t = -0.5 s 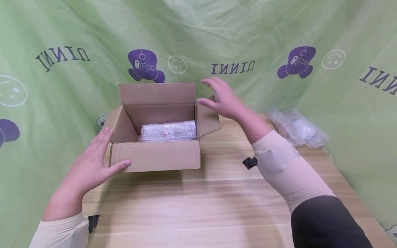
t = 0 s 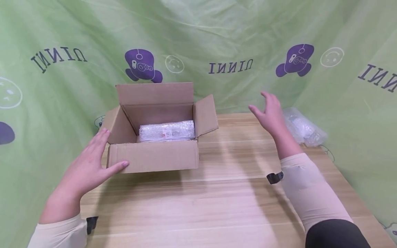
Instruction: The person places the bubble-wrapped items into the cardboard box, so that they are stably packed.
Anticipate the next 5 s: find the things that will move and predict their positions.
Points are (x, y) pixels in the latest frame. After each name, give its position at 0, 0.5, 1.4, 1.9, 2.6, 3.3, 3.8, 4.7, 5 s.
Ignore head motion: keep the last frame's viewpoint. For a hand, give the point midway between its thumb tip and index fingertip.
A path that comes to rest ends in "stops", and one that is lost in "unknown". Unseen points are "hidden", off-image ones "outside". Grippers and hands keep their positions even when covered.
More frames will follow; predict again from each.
long bubble-wrapped pinkish item: (287, 128) (283, 124) (284, 123) (282, 122) (257, 96) (177, 86) (158, 126) (157, 130) (158, 132)
right hand: (257, 97) (286, 123) (288, 133) (288, 127) (268, 106) (200, 96) (172, 124) (171, 132) (170, 133)

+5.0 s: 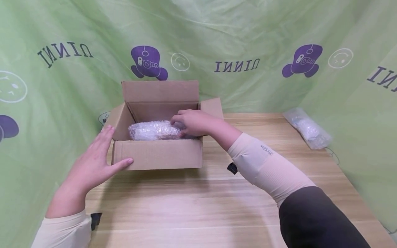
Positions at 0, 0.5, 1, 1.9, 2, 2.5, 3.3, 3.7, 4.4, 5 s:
bubble-wrapped white and blue item: (308, 129) (308, 129) (308, 129) (306, 124) (306, 125) (308, 126) (305, 126) (303, 126) (277, 105) (243, 88)
right hand: (174, 131) (176, 125) (212, 89) (305, 117) (308, 121) (312, 132) (310, 132) (310, 132) (289, 113) (259, 101)

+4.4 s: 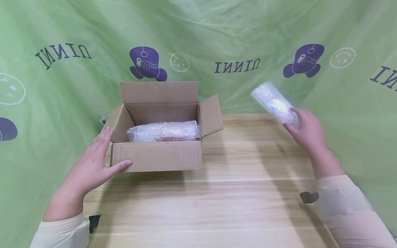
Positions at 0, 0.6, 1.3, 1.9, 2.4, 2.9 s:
bubble-wrapped white and blue item: (277, 105) (242, 89) (168, 96) (164, 114) (162, 116) (163, 118)
right hand: (290, 114) (259, 102) (189, 100) (175, 112) (168, 120) (169, 123)

